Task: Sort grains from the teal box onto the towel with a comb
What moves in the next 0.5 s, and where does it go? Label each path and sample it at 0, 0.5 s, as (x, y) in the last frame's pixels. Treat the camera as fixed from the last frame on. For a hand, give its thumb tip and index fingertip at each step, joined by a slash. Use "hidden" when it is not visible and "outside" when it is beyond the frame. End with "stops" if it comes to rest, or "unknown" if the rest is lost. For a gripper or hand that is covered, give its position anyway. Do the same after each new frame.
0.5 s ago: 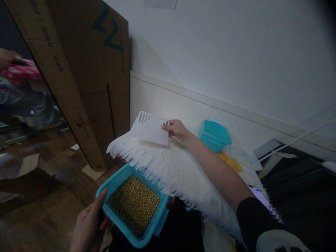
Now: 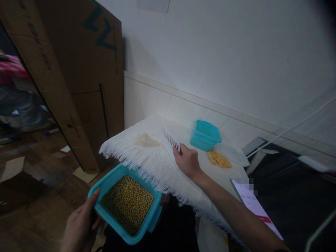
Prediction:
white slotted plastic comb scraper: (170, 141) (155, 134)
right hand: (175, 148)/(174, 151) (159, 146)/(157, 147)

